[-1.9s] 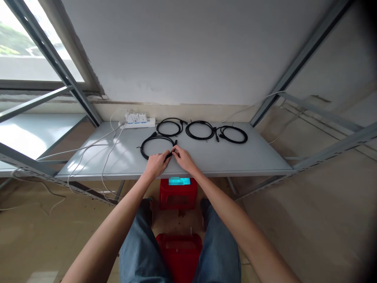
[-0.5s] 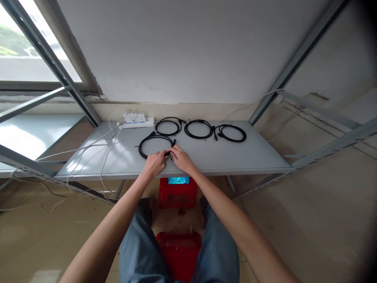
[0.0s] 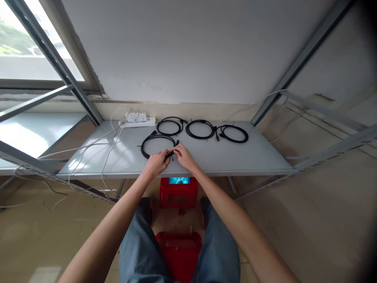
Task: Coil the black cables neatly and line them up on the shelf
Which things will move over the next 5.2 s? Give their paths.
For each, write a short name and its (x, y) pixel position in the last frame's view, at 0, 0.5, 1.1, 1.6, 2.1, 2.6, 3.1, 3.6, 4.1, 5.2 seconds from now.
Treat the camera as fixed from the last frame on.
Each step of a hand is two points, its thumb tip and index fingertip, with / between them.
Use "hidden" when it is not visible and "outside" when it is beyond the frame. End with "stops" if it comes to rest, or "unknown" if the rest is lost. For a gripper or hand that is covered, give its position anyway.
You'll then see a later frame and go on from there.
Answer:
right hand: (175, 151)/(169, 153) (175, 152)/(169, 152) (172, 152)/(174, 152) (173, 154)/(174, 154) (173, 154)/(172, 155) (173, 154)/(171, 155) (170, 158)/(168, 155) (171, 155)/(169, 155) (175, 151)/(173, 154) (175, 151)/(172, 155)

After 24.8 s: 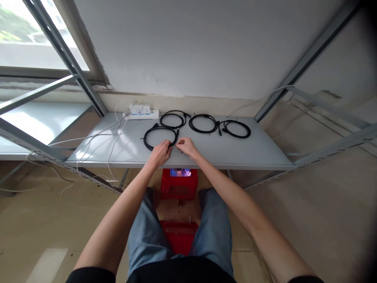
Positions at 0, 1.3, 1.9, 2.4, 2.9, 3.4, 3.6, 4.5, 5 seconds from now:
right hand: (176, 146)/(178, 146) (174, 145)/(174, 148) (175, 145)/(173, 145) (177, 147)/(173, 145) (176, 148)/(170, 146) (177, 148)/(172, 147) stops

